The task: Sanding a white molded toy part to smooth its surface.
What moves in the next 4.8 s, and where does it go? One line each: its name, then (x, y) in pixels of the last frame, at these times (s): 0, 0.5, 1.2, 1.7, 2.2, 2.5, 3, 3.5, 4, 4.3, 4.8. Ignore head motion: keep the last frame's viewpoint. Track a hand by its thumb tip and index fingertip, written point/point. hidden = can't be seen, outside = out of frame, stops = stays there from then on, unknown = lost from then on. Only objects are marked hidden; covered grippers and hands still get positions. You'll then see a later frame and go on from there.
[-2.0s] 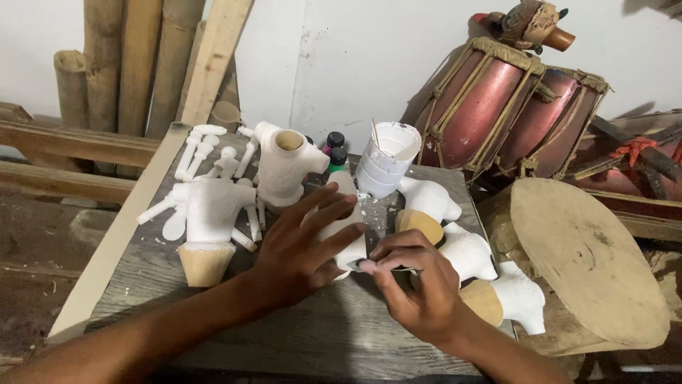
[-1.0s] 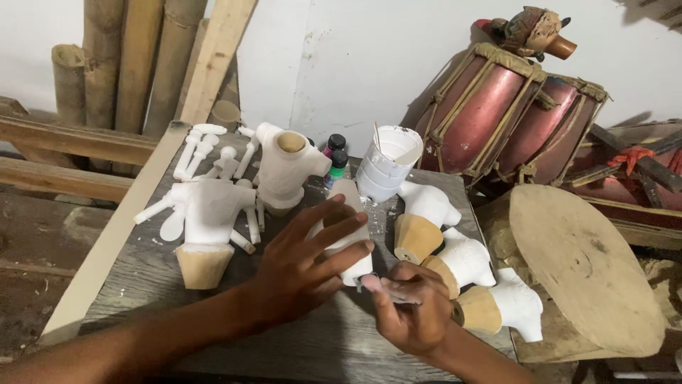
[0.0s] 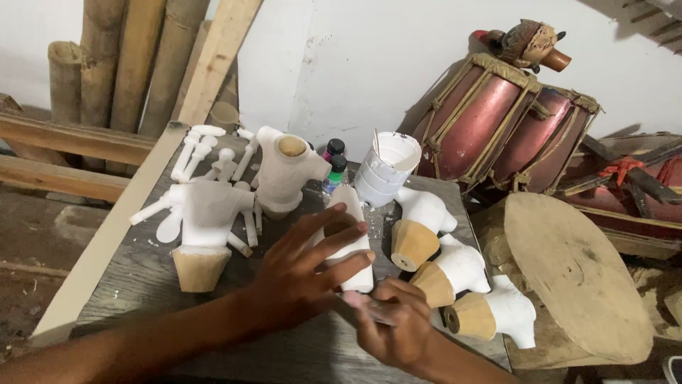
white toy torso with round neck hole: (347, 239) (350, 241) (346, 239) (350, 240) (352, 242) (353, 240) (348, 240) (347, 237) (345, 247) (351, 263) (356, 268)
folded gray sandpaper: (362, 309) (363, 311) (359, 308) (366, 309) (366, 308) (373, 307) (378, 304) (421, 271) (406, 263) (384, 277) (383, 276)
left hand: (359, 287)/(366, 260) (362, 289)/(368, 260) (354, 287)/(366, 257) (361, 272)/(368, 259) (359, 278)/(373, 260) (361, 280)/(373, 257) (341, 267)/(366, 252) (345, 272)/(363, 246) (337, 295)/(357, 259) (355, 325)/(360, 264) (363, 321)/(362, 268)
right hand: (354, 296)/(375, 314) (350, 299)/(365, 316) (351, 299)/(370, 303) (355, 298)/(367, 303) (350, 307)/(352, 303) (363, 299)/(363, 312) (366, 292)/(383, 303) (414, 263)/(436, 274) (409, 268)/(418, 258) (382, 266)/(386, 255) (382, 268)/(401, 255)

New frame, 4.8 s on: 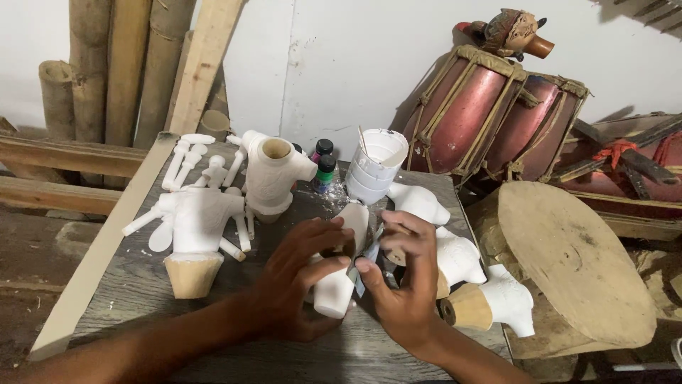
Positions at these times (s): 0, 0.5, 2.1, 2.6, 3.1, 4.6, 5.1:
folded gray sandpaper: (365, 267) (353, 257) (339, 292) (345, 274) (369, 238) (351, 286) (347, 293)
left hand: (351, 313)/(344, 260) (322, 262)/(324, 240) (330, 281)/(323, 263) (335, 272)/(326, 242) (346, 278)/(321, 245) (334, 283)/(323, 248) (334, 286)/(325, 248)
right hand: (364, 260)/(383, 245) (353, 297)/(339, 274) (328, 332)/(323, 321) (357, 294)/(337, 285) (371, 269)/(354, 258) (359, 296)/(348, 291) (349, 305)/(346, 293)

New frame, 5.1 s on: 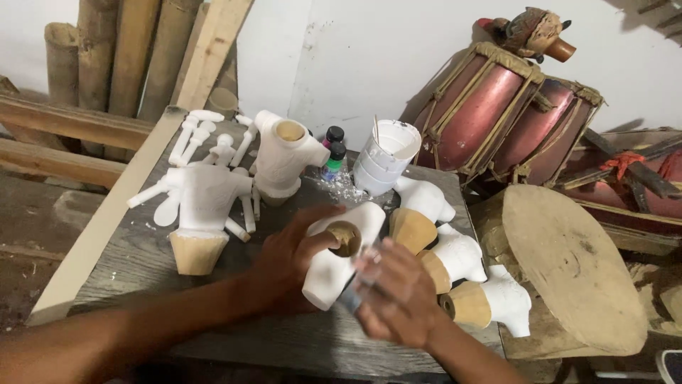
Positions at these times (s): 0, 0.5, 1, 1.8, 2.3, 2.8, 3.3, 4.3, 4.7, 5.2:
folded gray sandpaper: (357, 286) (379, 271) (374, 258) (385, 247) (388, 249) (377, 263) (362, 288) (354, 290) (371, 265) (375, 263)
left hand: (341, 277)/(336, 239) (357, 285)/(343, 233) (347, 280)/(341, 231) (339, 266)/(339, 241) (345, 281)/(343, 242) (350, 286)/(340, 241) (342, 266)/(336, 241) (339, 271)/(336, 238) (338, 267)/(336, 243) (340, 274)/(339, 242)
right hand: (359, 298)/(356, 285) (376, 267)/(377, 258) (379, 250)/(375, 234) (388, 245)/(380, 233) (389, 240)/(383, 231) (379, 254)/(372, 243) (369, 276)/(362, 269) (363, 280)/(357, 276) (376, 262)/(367, 254) (381, 260)/(371, 251)

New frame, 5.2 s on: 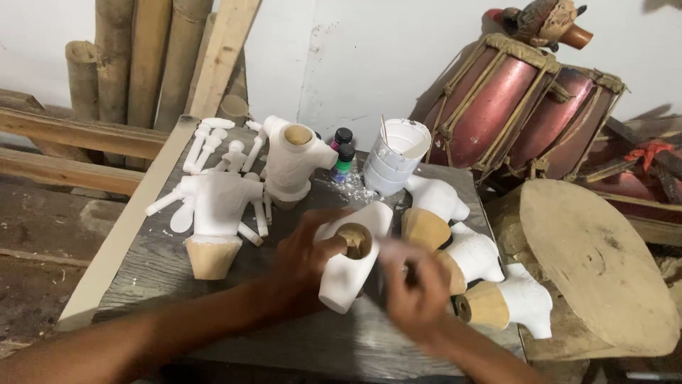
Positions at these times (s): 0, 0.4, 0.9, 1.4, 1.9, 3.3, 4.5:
white toy torso with round neck hole: (353, 255) (353, 251) (351, 257) (353, 271) (355, 256) stops
folded gray sandpaper: (384, 262) (390, 245) (389, 256) (399, 260) (399, 239) (417, 230) (423, 223)
left hand: (351, 274)/(348, 242) (351, 277)/(352, 242) (352, 272)/(349, 249) (371, 296)/(354, 251) (363, 283)/(360, 235) stops
right hand: (389, 259)/(379, 250) (396, 240)/(386, 235) (395, 249)/(385, 242) (405, 258)/(404, 242) (404, 234)/(408, 224) (417, 222)/(418, 197) (417, 222)/(419, 214)

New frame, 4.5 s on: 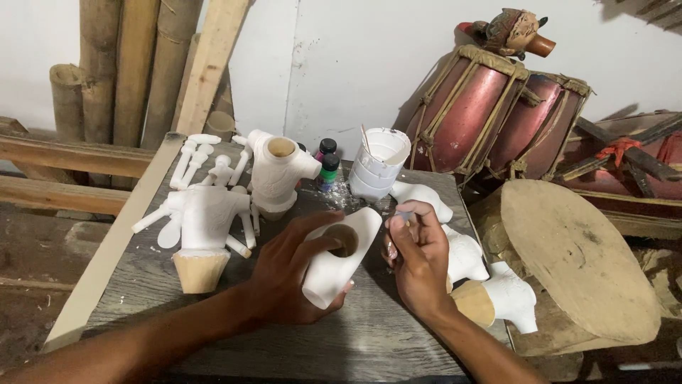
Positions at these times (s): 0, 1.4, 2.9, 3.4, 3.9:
folded gray sandpaper: (401, 222) (403, 231) (361, 241) (328, 289) (349, 251)
left hand: (350, 280)/(339, 239) (347, 280)/(339, 238) (345, 266)/(335, 227) (333, 260)/(335, 227) (337, 264)/(339, 226)
right hand: (395, 220)/(396, 213) (412, 225)/(414, 226) (361, 274)/(363, 262) (342, 322)/(333, 321) (372, 298)/(352, 279)

